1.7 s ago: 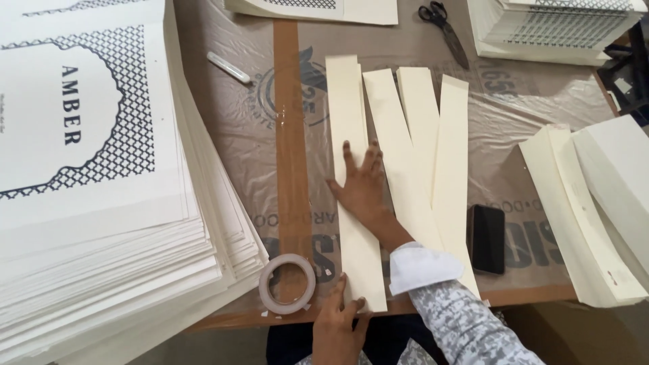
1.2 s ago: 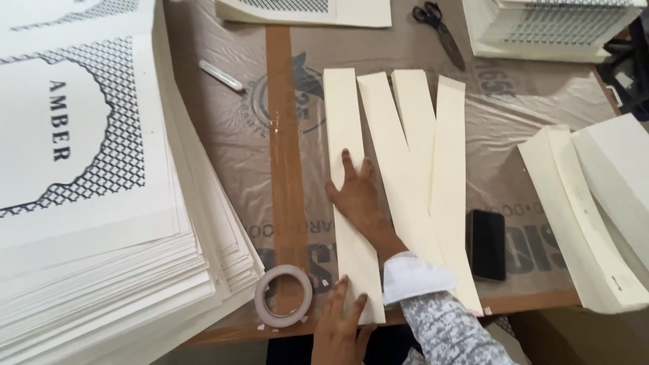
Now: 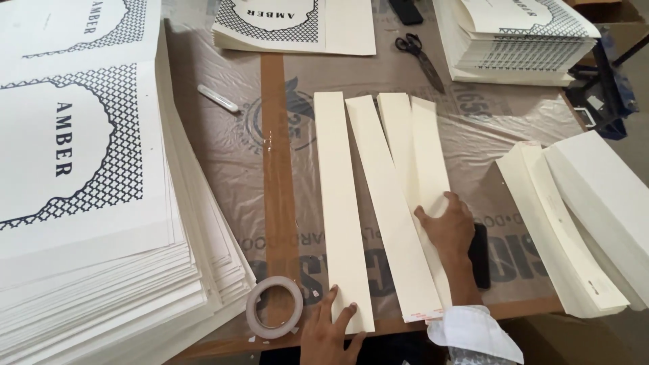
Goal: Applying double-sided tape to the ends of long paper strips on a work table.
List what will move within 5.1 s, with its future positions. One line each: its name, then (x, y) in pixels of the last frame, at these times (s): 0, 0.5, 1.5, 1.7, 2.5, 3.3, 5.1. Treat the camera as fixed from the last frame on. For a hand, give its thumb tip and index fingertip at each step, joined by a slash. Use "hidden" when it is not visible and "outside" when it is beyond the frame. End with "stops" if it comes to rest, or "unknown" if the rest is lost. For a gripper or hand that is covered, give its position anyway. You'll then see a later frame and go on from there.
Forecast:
long cream paper strip with taped end: (434, 198) (416, 196) (414, 211) (419, 203) (429, 218) hidden hidden
long cream paper strip with taped end: (390, 208) (390, 208) (390, 208) (390, 208) (381, 212) (409, 208) (406, 197)
left hand: (360, 336)/(354, 304) (361, 338)/(354, 308) (368, 325)/(350, 302) (380, 329)/(355, 294) (407, 314)/(406, 308) (434, 322)/(442, 320) unknown
right hand: (417, 210)/(447, 194) (404, 213)/(424, 196) (411, 208)/(425, 183) (433, 234)/(447, 212) (419, 292)/(418, 271) (428, 285)/(440, 264) (424, 118)/(434, 103)

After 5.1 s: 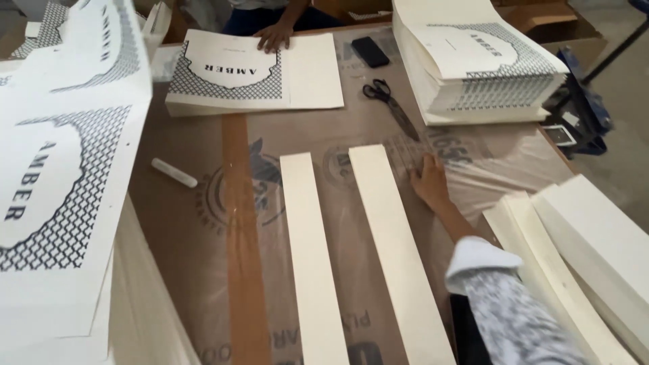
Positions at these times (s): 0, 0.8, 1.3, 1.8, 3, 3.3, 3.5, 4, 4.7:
black scissors: (390, 104) (394, 123) (397, 184) (427, 188) (431, 220) stops
black smartphone: (462, 326) (462, 326) (462, 326) (462, 326) (478, 321) (476, 316) (450, 319) (446, 307) (446, 307)
right hand: (412, 171)/(421, 154) (412, 149)/(412, 161) (416, 208)/(410, 215) (441, 210)/(444, 215) (456, 342)/(494, 337) (466, 334)/(490, 336) (433, 343)/(468, 324) outside outside

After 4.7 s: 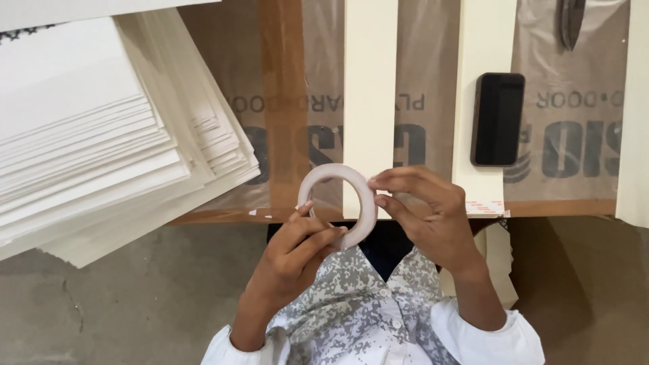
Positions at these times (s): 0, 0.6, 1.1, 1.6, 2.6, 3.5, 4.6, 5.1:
roll of double-sided tape: (337, 206) (305, 213) (298, 203) (298, 201) (297, 202) (295, 208) (272, 168) (302, 170)
long cream paper strip: (370, 86) (370, 86) (370, 86) (370, 86) (370, 86) (370, 86) (374, 92) (429, 55)
left hand: (334, 245)/(341, 229) (339, 247)/(325, 231) (339, 215)/(325, 206) (335, 211)/(326, 205) (335, 211)/(326, 202) (335, 219)/(324, 211) (319, 183)/(300, 154) (419, 169)/(413, 163)
right hand: (377, 201)/(374, 181) (408, 207)/(409, 204) (393, 213)/(394, 214) (391, 209)/(393, 209) (388, 212)/(396, 211) (373, 236)/(348, 213) (379, 210)/(367, 199) (460, 198)/(475, 181)

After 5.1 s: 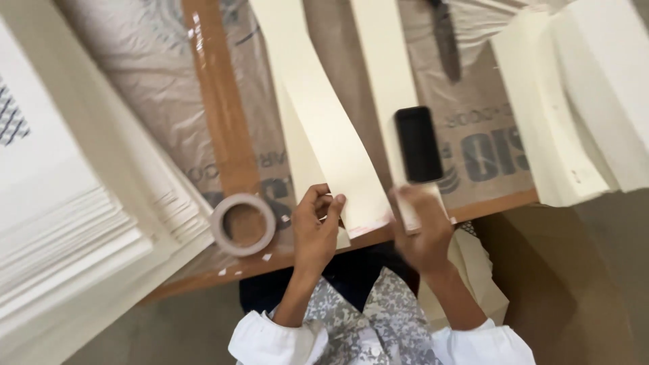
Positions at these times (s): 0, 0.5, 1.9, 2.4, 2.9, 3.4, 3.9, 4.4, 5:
roll of double-sided tape: (242, 224) (242, 224) (272, 232) (253, 240) (255, 229) stops
black smartphone: (418, 144) (419, 140) (405, 160) stops
long cream paper strip: (319, 106) (389, 82) (353, 175) stops
left hand: (344, 197)/(340, 193) (391, 187)/(386, 179) (269, 270)/(274, 253) (282, 255)/(272, 239) (292, 239)/(274, 243) (294, 238)/(276, 244) (291, 238)/(274, 246) stops
right hand: (380, 214)/(388, 197) (414, 169)/(439, 149) (301, 213)/(291, 194) (332, 227)/(333, 224) (338, 231)/(340, 227) (336, 230)/(338, 225) (335, 228)/(356, 231) (345, 241)/(332, 230) (323, 255)/(299, 239)

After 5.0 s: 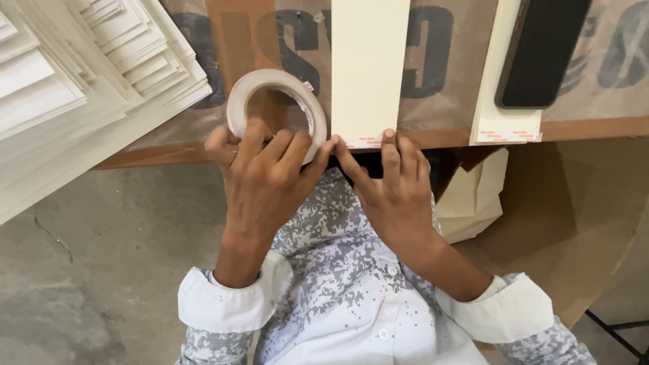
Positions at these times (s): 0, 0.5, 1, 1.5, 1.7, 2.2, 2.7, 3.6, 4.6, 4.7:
roll of double-sided tape: (277, 118) (244, 135) (251, 69) stops
black smartphone: (542, 47) (542, 47) (542, 47) (574, 34) (565, 33) (550, 7) (568, 54) (595, 76) (543, 58) (543, 58)
long cream paper strip: (368, 61) (368, 61) outside outside outside outside outside outside outside outside
left hand: (329, 140)/(300, 151) (303, 150)/(278, 152) (352, 109)/(307, 96) (429, 112)/(429, 111) (489, 109)/(485, 106) (482, 90)/(477, 97) (525, 116)/(524, 101) (509, 102)/(490, 73) (266, 125)/(265, 99) (260, 127)/(260, 104)
right hand: (361, 167)/(336, 142) (357, 179)/(349, 135) (421, 146)/(448, 119) (539, 72)/(639, 43) (523, 68)/(613, 48) (520, 46)/(602, 20) (550, 51)/(569, 51) (591, 89)/(597, 83) (514, 153)/(548, 118) (511, 178)/(542, 129)

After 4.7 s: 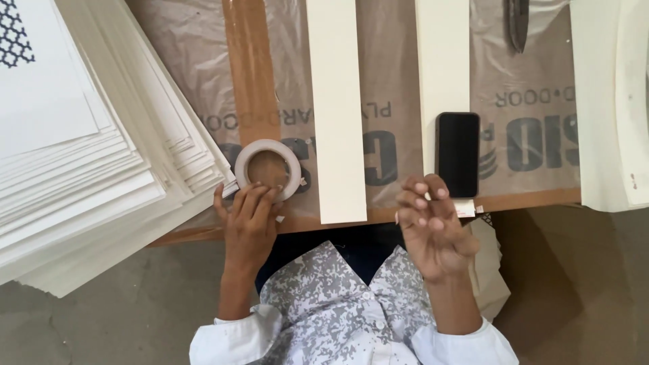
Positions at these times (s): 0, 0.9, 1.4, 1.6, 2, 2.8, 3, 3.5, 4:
roll of double-sided tape: (268, 170) (268, 170) (268, 170) (268, 170) (274, 177) (283, 215) (273, 202) (277, 198) (277, 198)
left hand: (277, 205)/(277, 190) (352, 238)/(348, 232) (210, 254)/(211, 235) (238, 233)/(239, 213) (280, 209)/(280, 195) (314, 235)/(298, 217) (306, 221)/(296, 204) (311, 217)/(300, 201) (312, 217)/(301, 200)
right hand: (431, 225)/(445, 196) (439, 229)/(426, 215) (380, 212)/(382, 210) (358, 219)/(362, 217) (357, 219)/(354, 209) (362, 220)/(366, 214) (371, 223)/(373, 219) (369, 214)/(371, 211) (366, 214)/(369, 211)

